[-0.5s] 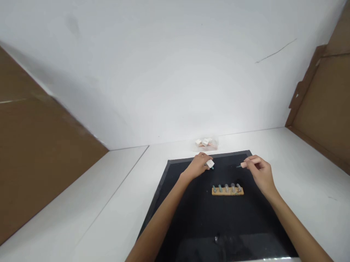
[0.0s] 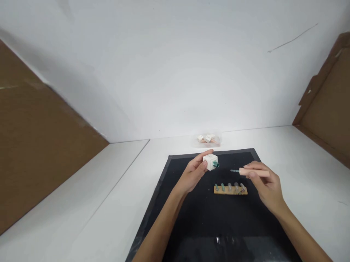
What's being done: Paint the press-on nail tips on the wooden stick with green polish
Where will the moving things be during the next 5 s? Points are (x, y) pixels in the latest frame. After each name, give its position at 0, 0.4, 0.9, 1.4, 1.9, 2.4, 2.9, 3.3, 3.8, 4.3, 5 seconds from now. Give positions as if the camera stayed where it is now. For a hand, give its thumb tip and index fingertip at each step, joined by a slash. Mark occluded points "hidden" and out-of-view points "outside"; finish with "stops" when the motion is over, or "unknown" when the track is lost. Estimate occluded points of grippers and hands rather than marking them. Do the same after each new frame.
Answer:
white square nail polish bottle: (211, 162) (209, 165) (213, 167) (216, 170) (215, 171) (211, 164) (210, 155) (213, 161) (215, 160) (213, 161) (211, 159)
pink-handled nail polish brush: (253, 172) (238, 183) (236, 183) (236, 181) (236, 176) (243, 169) (251, 161) (252, 161) (252, 160) (252, 161) (255, 158)
left hand: (207, 160)/(213, 151) (205, 160)/(212, 153) (210, 163)/(216, 157) (213, 167)/(218, 158) (212, 168)/(219, 161) (212, 166)/(211, 155) (211, 159)/(213, 152) (210, 161)/(218, 160) (212, 158)/(219, 159) (208, 159)/(219, 159) (215, 195)/(222, 174)
right hand: (248, 170)/(245, 174) (233, 184)/(225, 178) (232, 183)/(224, 178) (232, 182)/(224, 179) (236, 174)/(230, 178) (243, 165)/(236, 167) (252, 157)/(245, 159) (252, 157)/(245, 158) (252, 156)/(245, 158) (253, 156)/(246, 158) (256, 154)/(250, 156)

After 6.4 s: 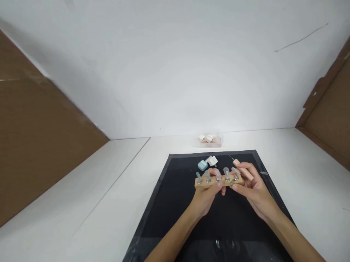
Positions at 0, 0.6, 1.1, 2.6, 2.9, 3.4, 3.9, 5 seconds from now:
pink-handled nail polish brush: (242, 169) (240, 180) (231, 188) (242, 186) (239, 188) (242, 187) (239, 185) (241, 183)
wooden stick with press-on nail tips: (219, 180) (204, 183) (204, 187) (211, 189) (212, 189) (212, 189) stops
left hand: (224, 182)/(219, 179) (212, 179)/(206, 183) (210, 180)/(206, 184) (217, 185)/(214, 185) (217, 183)/(214, 185) (219, 185)/(216, 185) (220, 188)/(218, 186) (219, 188)/(217, 189)
right hand: (232, 184)/(237, 169) (239, 177)/(231, 173) (228, 187)/(224, 186) (237, 185)/(232, 185) (237, 184)/(230, 188) (238, 183)/(232, 187) (237, 182)/(229, 185) (236, 181)/(233, 185)

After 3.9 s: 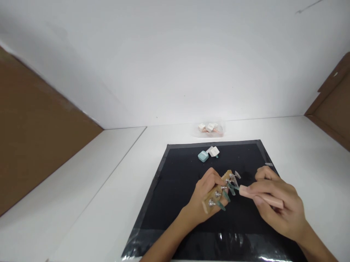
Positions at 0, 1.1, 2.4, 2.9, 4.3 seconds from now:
right hand: (255, 190)/(246, 196) (254, 188)/(250, 195) (254, 192)/(243, 195) (252, 195)/(241, 200) (255, 195)/(245, 204)

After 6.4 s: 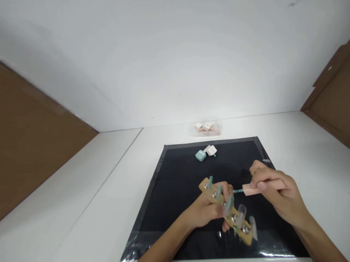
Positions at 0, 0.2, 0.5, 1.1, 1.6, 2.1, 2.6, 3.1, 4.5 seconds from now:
pink-handled nail polish brush: (261, 187) (261, 187) (254, 188) (244, 193) (240, 192) (236, 195) (236, 199) (266, 184) (255, 186)
wooden stick with press-on nail tips: (225, 209) (224, 200) (216, 192) (207, 193) (205, 194) (206, 197) (205, 199) (218, 196) (226, 209)
left hand: (231, 212)/(223, 204) (231, 205)/(223, 200) (226, 188)/(219, 193) (218, 188)/(210, 192) (216, 185)/(210, 190) (218, 189)/(213, 194) (220, 197)/(212, 194) (226, 198)/(217, 195) (236, 220)/(225, 208)
right hand: (254, 181)/(251, 194) (256, 183)/(246, 183) (247, 188)/(240, 183) (237, 192)/(226, 188) (236, 183)/(235, 212) (230, 179)/(244, 210) (226, 179)/(234, 216) (269, 183)/(259, 185) (247, 177)/(250, 194)

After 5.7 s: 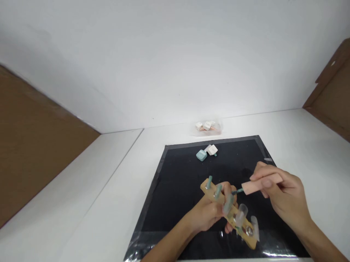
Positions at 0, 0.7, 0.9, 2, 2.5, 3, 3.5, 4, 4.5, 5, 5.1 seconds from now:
pink-handled nail polish brush: (260, 184) (259, 190) (263, 189) (252, 177) (236, 185) (235, 184) (235, 187) (270, 175) (264, 204) (271, 202) (263, 199)
wooden stick with press-on nail tips: (227, 211) (230, 211) (230, 210) (226, 208) (218, 210) (217, 209) (216, 209) (222, 200) (218, 190) stops
left hand: (232, 211)/(224, 204) (229, 204)/(231, 202) (229, 203)/(230, 199) (226, 196)/(222, 199) (215, 197)/(214, 202) (212, 194)/(214, 201) (212, 194)/(209, 204) (227, 203)/(221, 203) (227, 190)/(224, 194) (232, 191)/(225, 194) (233, 194)/(224, 194)
right hand: (259, 178)/(250, 185) (250, 182)/(250, 193) (254, 182)/(252, 191) (250, 175)/(242, 170) (233, 183)/(230, 184) (235, 187)/(229, 187) (235, 188)/(229, 199) (265, 172)/(259, 173) (256, 195)/(249, 204) (261, 193)/(253, 203) (259, 193)/(250, 201)

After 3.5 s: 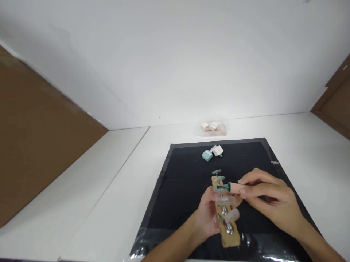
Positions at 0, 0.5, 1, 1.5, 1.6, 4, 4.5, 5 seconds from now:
pink-handled nail polish brush: (243, 189) (278, 180) (274, 207) (280, 205) (272, 202) (276, 207) (271, 204) (268, 196)
wooden stick with press-on nail tips: (224, 209) (231, 200) (227, 191) (227, 190) (227, 191) hidden (226, 203) (226, 205)
left hand: (221, 194)/(217, 203) (237, 203)/(230, 204) (236, 191)/(232, 195) (240, 193)/(233, 195) (241, 195)/(232, 195) unknown
right hand: (244, 190)/(238, 200) (273, 176)/(268, 177) (265, 198)/(259, 205) (269, 196)/(263, 205) (267, 196)/(260, 203) (265, 196)/(267, 211) (261, 195)/(263, 209) (261, 188)/(260, 199)

